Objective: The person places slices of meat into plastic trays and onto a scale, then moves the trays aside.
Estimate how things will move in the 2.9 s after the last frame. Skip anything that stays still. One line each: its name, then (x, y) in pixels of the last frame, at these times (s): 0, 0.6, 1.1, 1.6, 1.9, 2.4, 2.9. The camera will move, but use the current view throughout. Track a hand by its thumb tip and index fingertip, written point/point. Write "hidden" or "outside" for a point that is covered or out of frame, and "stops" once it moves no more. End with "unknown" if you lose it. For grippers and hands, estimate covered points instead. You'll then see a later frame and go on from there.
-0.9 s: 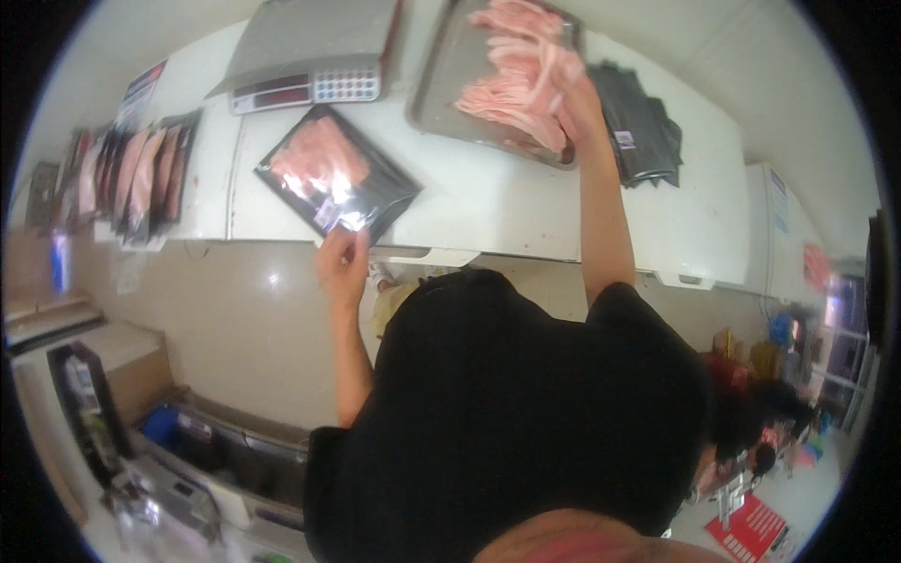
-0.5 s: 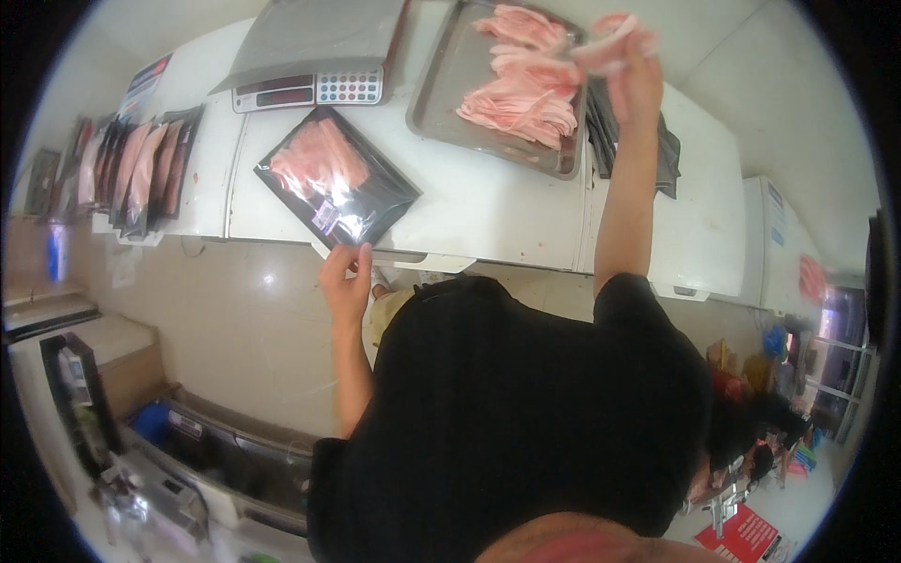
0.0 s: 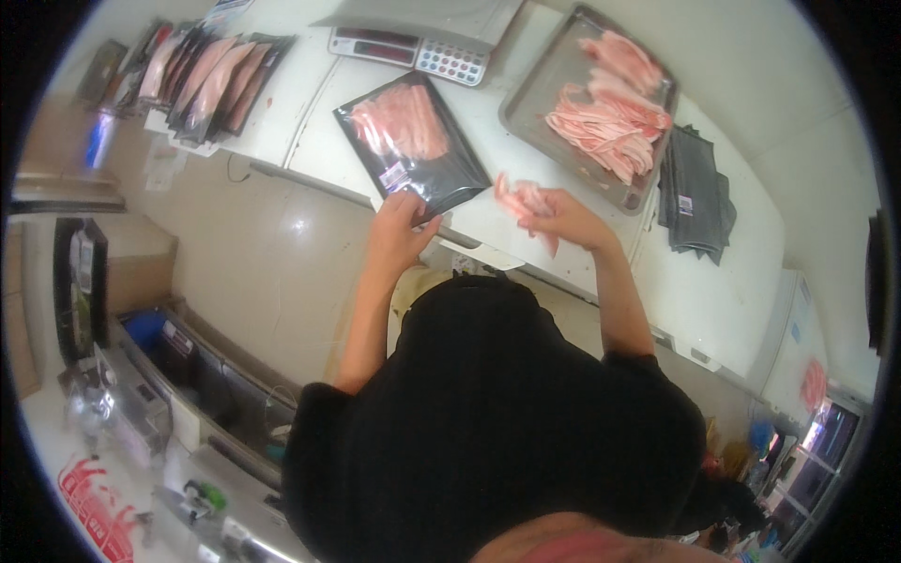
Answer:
black and clear plastic meat pouch: (411, 144) (406, 137) (412, 147) (411, 145) (409, 139) (400, 128) outside
handful of pink meat slices: (525, 208) (419, 137) (418, 142) (407, 129) (405, 122) (393, 111) outside
left hand: (435, 213)/(419, 213) (429, 201)/(414, 207) (362, 198)/(344, 208) (327, 134)/(312, 148) (326, 129)/(317, 143) stops
right hand: (524, 221)/(521, 211) (404, 170)/(400, 155) (428, 190)/(413, 159) (393, 171)/(385, 144) (392, 157)/(383, 127) (361, 124)/(360, 112) outside

